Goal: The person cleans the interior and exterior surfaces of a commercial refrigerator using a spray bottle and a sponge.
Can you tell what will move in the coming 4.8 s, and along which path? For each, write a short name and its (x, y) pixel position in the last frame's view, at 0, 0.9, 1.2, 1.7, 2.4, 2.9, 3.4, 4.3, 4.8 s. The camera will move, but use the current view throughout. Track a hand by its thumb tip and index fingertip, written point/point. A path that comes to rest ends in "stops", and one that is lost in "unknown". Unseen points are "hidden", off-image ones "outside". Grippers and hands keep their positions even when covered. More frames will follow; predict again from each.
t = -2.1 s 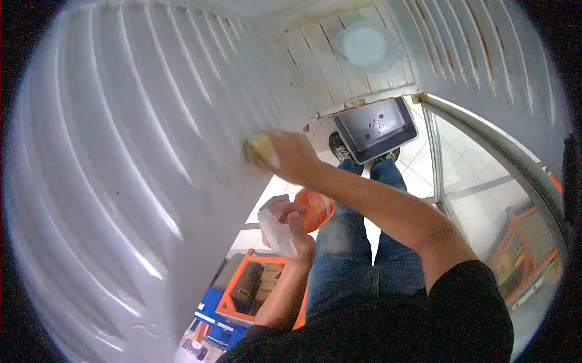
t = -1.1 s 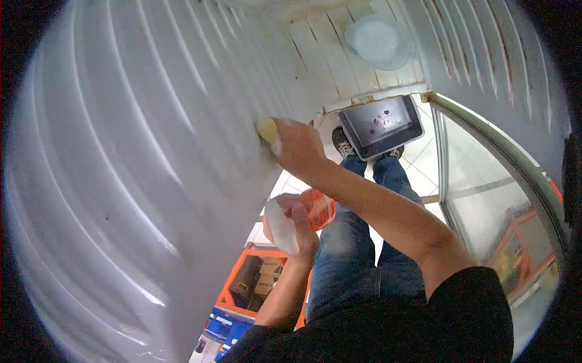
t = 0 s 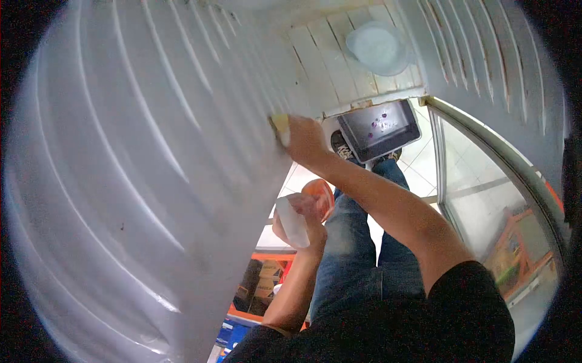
yellow sponge: (280, 125) (239, 17) (285, 110) (225, 19) (243, 22) (359, 36) (338, 68) (294, 139) (336, 109)
orange spray bottle with white trigger: (306, 209) (316, 180) (309, 193) (295, 190) (298, 175) (318, 176) (331, 183) (317, 226) (318, 217)
left hand: (306, 200)/(301, 197) (316, 170)/(309, 171) (313, 172)/(308, 183) (300, 182)/(292, 177) (299, 166)/(292, 167) (316, 155)/(314, 164) (333, 169)/(327, 166) (315, 217)/(306, 215) (316, 213)/(308, 210)
right hand: (275, 130)/(282, 118) (239, 28)/(247, 26) (272, 120)/(280, 108) (225, 28)/(238, 28) (244, 33)/(252, 35) (366, 48)/(368, 34) (367, 55)/(364, 50) (288, 160)/(285, 141) (345, 125)/(333, 116)

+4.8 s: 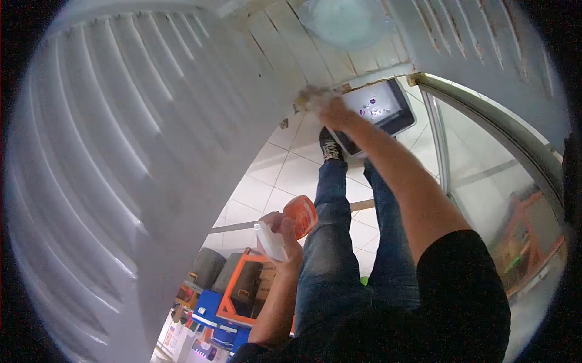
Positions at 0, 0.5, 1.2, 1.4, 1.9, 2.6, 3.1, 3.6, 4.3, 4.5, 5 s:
yellow sponge: (310, 97) (315, 73) (362, 61) (389, 43) (401, 61) (410, 67) (399, 66) (283, 114) (411, 72) stops
orange spray bottle with white trigger: (287, 225) (285, 222) (291, 217) (288, 216) (301, 217) (304, 215) (308, 211) (308, 214) (312, 213) (340, 172) (381, 98)
left hand: (284, 220)/(277, 217) (284, 217)/(279, 214) (291, 211)/(285, 209) (290, 211)/(284, 209) (305, 210)/(300, 208) (308, 210)/(299, 206) (312, 206)/(304, 203) (311, 211)/(306, 209) (324, 207)/(313, 205) (359, 166)/(351, 163) (397, 104)/(390, 95)
right hand: (323, 115)/(308, 105) (320, 93)/(316, 79) (353, 80)/(355, 58) (376, 55)/(379, 37) (392, 76)/(392, 59) (404, 84)/(408, 86) (395, 80)/(398, 82) (296, 126)/(297, 120) (405, 83)/(407, 79) (402, 78)/(404, 79) (402, 83)/(404, 81)

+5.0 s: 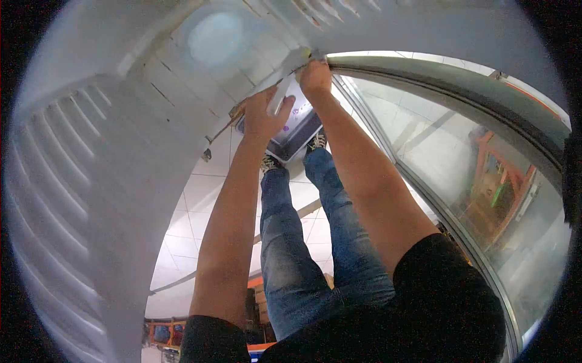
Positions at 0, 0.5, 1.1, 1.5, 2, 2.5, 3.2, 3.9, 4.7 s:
yellow sponge: (310, 54) (274, 52) (190, 87) (140, 119) (124, 135) (50, 261) hidden hidden hidden
orange spray bottle with white trigger: (276, 100) (232, 163) (210, 226) (202, 228) (196, 233) (210, 292) outside outside outside
left hand: (294, 99)/(285, 93) (232, 140)/(231, 144) (197, 214)/(193, 216) (194, 216)/(186, 216) (187, 221)/(181, 221) (208, 281)/(208, 280) outside outside outside
right hand: (304, 73)/(308, 70) (275, 62)/(275, 53) (211, 45)/(213, 43) (149, 128)/(153, 115) (134, 147)/(136, 135) (65, 271)/(31, 244) unknown

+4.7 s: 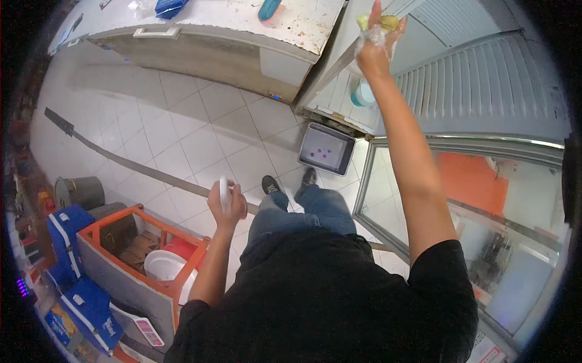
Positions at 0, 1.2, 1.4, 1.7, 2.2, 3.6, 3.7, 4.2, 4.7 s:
yellow sponge: (377, 23) (355, 58) (353, 76) (346, 69) (345, 73) (366, 92) (367, 93) (354, 53) (332, 70)
orange spray bottle with white trigger: (229, 199) (217, 198) (233, 178) (273, 127) (283, 123) (294, 126) (292, 126) (278, 129) (285, 109)
left hand: (239, 186)/(235, 185) (220, 189)/(218, 191) (238, 171)/(234, 173) (284, 122)/(279, 118) (292, 118)/(290, 116) (301, 122)/(299, 119) (299, 122)/(297, 119) (288, 127)/(285, 122) (294, 105)/(292, 101)
right hand: (370, 31)/(377, 7) (341, 61)/(363, 51) (332, 76)/(351, 67) (335, 78)/(356, 66) (341, 72)/(350, 70) (376, 78)/(376, 77) (371, 80)/(370, 79) (348, 53)/(361, 55) (341, 69)/(347, 69)

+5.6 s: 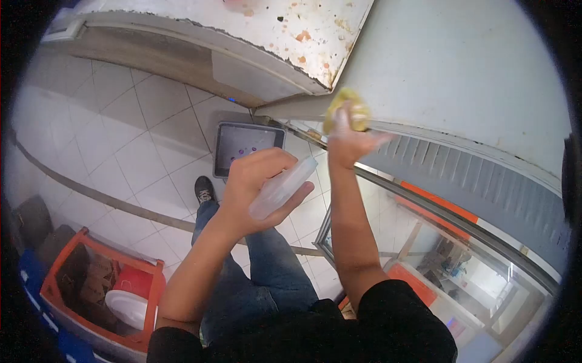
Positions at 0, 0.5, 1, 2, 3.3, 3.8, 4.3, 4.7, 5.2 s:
yellow sponge: (346, 111) (420, 127) (353, 112) (317, 117) (264, 134) (277, 156) (370, 226) (414, 224) (356, 242)
orange spray bottle with white trigger: (281, 189) (274, 181) (277, 192) (216, 207) (246, 189) (247, 198) (296, 316) (368, 334) (300, 331)
left hand: (310, 186)/(300, 177) (300, 179)/(284, 172) (312, 200)/(297, 186) (236, 205)/(229, 194) (256, 184)/(253, 181) (259, 194)/(256, 188) (315, 304)/(311, 300) (380, 321)/(378, 320) (318, 322)/(316, 316)
right hand: (360, 101)/(409, 119) (412, 102)/(462, 136) (368, 103)/(424, 126) (322, 108)/(346, 108) (265, 137)/(265, 132) (279, 157)/(276, 153) (373, 226)/(373, 214) (415, 229)/(418, 214) (356, 244)/(360, 235)

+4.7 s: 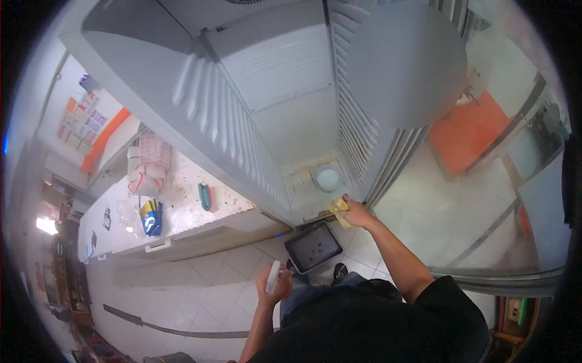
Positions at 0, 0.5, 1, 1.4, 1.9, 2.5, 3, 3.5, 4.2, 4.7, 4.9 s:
yellow sponge: (341, 211) (365, 249) (384, 287) (389, 292) (385, 323) (385, 338) (398, 314) (386, 265) (351, 210) (327, 171) (325, 177)
orange spray bottle with white trigger: (276, 278) (258, 288) (227, 299) (242, 314) (251, 312) (248, 313) (246, 298) (261, 276) (252, 243) (273, 277) (278, 278)
left hand: (286, 270)/(284, 270) (266, 284)/(263, 280) (235, 295)/(232, 290) (245, 303)/(244, 300) (253, 300)/(251, 295) (251, 300)/(249, 297) (251, 293)/(248, 289) (263, 281)/(261, 269) (256, 254)/(258, 244) (283, 269)/(277, 266) (287, 270)/(282, 268)
right hand: (339, 213)/(341, 202) (362, 250)/(367, 242) (380, 286)/(389, 281) (385, 291)/(390, 288) (384, 321)/(386, 318) (383, 335)/(386, 331) (398, 311)/(397, 308) (361, 259)/(361, 255) (346, 206)/(345, 207) (330, 175)/(326, 173) (327, 181)/(322, 179)

